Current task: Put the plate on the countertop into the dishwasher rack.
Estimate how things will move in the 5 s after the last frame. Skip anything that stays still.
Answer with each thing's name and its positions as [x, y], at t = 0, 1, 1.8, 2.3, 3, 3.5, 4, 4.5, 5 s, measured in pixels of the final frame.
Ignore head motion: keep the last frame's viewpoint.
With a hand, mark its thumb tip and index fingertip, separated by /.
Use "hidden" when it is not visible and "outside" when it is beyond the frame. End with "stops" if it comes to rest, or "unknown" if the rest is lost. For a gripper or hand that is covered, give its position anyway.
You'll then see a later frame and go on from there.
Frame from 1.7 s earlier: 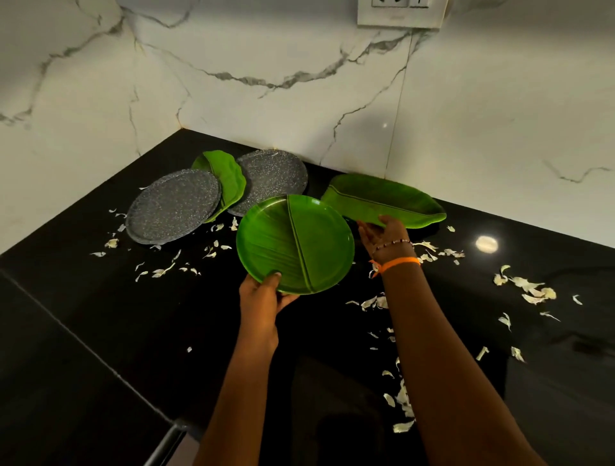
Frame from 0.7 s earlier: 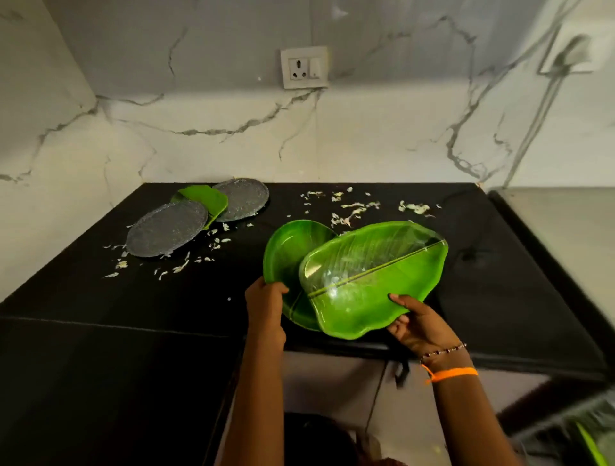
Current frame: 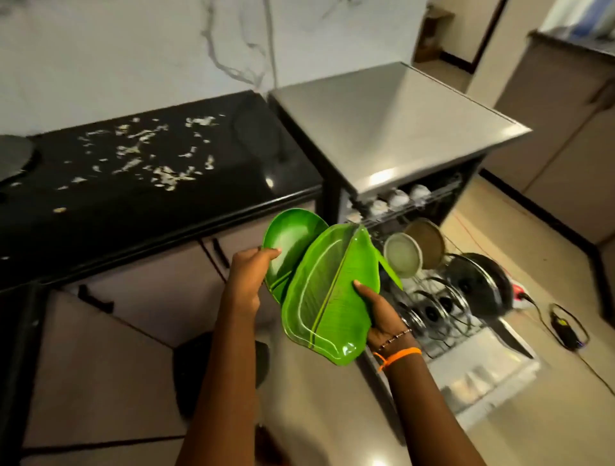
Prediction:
round green plate: [291, 248] [403, 278] [373, 287] [371, 292] [373, 285] [356, 262] [352, 269] [359, 276] [359, 276]
green leaf-shaped plate: [332, 291] [464, 264] [381, 255] [372, 257] stops
left hand: [282, 250]/[284, 251] [402, 277]/[399, 273] [375, 286]/[373, 287] [371, 292]/[370, 291] [365, 299]/[358, 297] [363, 296]/[365, 290] [359, 301]/[362, 294] [359, 300]/[362, 294] [346, 313]/[346, 305]
right hand: [345, 287]/[333, 286] [463, 306]/[459, 290] [392, 276]/[385, 258] [379, 272]/[373, 260] [392, 279]/[382, 267] [364, 266]/[357, 253] [352, 283]/[344, 266] [369, 289]/[363, 287] [360, 297]/[353, 299]

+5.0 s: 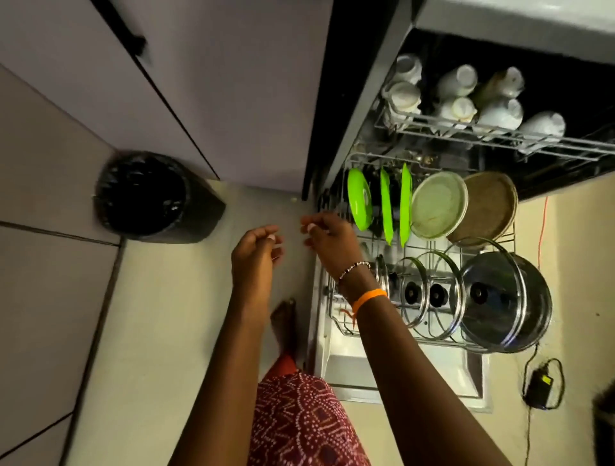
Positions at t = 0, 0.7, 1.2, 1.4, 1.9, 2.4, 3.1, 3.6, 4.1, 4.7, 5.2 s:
left hand: [270, 238]/[279, 227] outside outside outside outside outside outside outside unknown
right hand: [311, 228]/[301, 224] outside outside outside outside outside outside outside outside outside outside

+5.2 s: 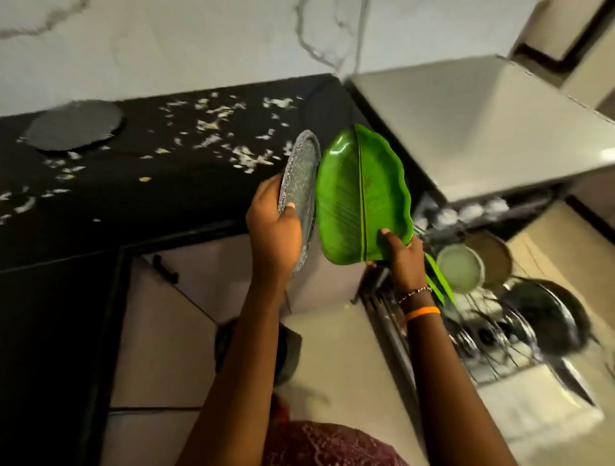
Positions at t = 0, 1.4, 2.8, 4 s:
green leaf-shaped plate: [363, 195] [575, 273] [514, 252] [535, 272]
gray speckled plate: [300, 197] [527, 260] [497, 264] [529, 244]
left hand: [289, 207]/[291, 174] [527, 256]/[523, 241] [498, 258]/[493, 247] [515, 277]/[514, 274]
right hand: [381, 230]/[380, 230] [601, 299]/[595, 293] [525, 263]/[522, 258] [547, 248]/[551, 242]

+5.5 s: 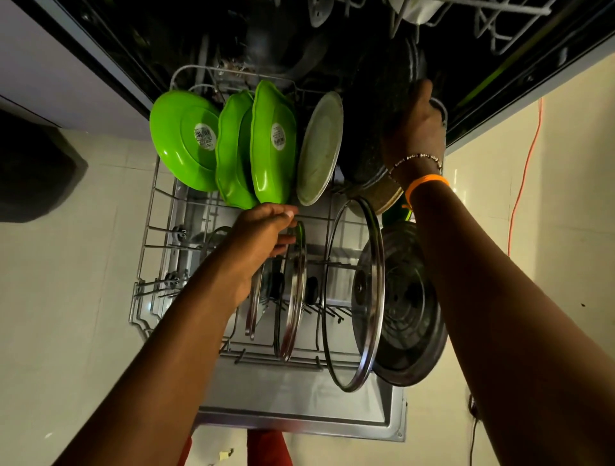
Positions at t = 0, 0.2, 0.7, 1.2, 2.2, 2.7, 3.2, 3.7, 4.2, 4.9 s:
gray speckled plate: [380, 115] [379, 112] [368, 137] [355, 154] [360, 144] stops
left hand: [286, 211]/[300, 206] [290, 205]/[304, 201] [289, 204]/[303, 197] [295, 200]/[308, 196] [294, 222]/[312, 216] [237, 225]/[255, 215] outside unknown
right hand: [397, 117]/[416, 87] [403, 100]/[425, 63] [386, 111]/[411, 79] [373, 142]/[393, 107] [385, 188]/[395, 170] [295, 221]/[278, 201] outside unknown

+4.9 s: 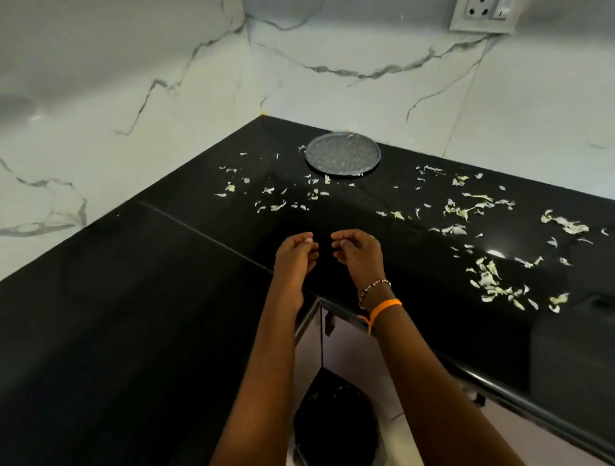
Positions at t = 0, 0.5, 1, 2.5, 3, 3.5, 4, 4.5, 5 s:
gray speckled plate: [343, 154] [343, 154] [343, 154] [370, 146] [401, 200] [600, 349] outside outside hidden
left hand: [309, 242]/[315, 234] [313, 179]/[319, 179] [319, 156]/[320, 161] [320, 155]/[327, 153] [335, 208]/[345, 213] [459, 307]/[475, 319] outside outside outside
right hand: [345, 242]/[332, 237] [343, 200]/[335, 200] [362, 168]/[360, 172] [361, 192]/[361, 186] [443, 225]/[447, 217] outside unknown

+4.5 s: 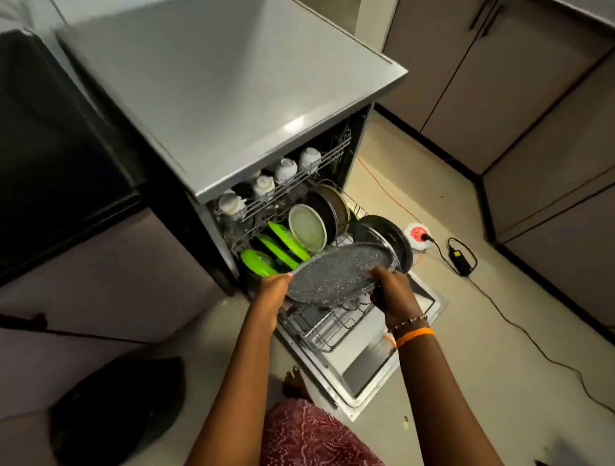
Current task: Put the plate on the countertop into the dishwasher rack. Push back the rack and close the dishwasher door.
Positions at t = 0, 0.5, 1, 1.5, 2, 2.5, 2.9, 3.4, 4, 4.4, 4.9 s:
gray speckled plate: [341, 274] [388, 213] [414, 179] [367, 183] [347, 195] stops
wire dishwasher plate rack: [325, 269] [325, 269] [325, 269] [325, 269] [325, 269] [325, 269] [325, 269] [325, 269] [321, 265] [318, 262] [297, 240]
left hand: [291, 277]/[294, 276] [343, 237]/[345, 236] [387, 217]/[388, 219] [361, 215]/[361, 212] [349, 222]/[350, 217] [349, 225]/[348, 221] [351, 227]/[352, 222] [376, 282]/[382, 280] [351, 327]/[351, 323] [353, 323]/[349, 315] [323, 297]/[322, 292]
right hand: [369, 270]/[372, 275] [405, 224]/[406, 222] [432, 187]/[428, 188] [383, 191]/[379, 189] [356, 199]/[353, 195] [350, 194]/[344, 186] [366, 205]/[360, 200] [412, 273]/[411, 273] [379, 305]/[373, 306] [373, 301]/[368, 300] [348, 279]/[344, 280]

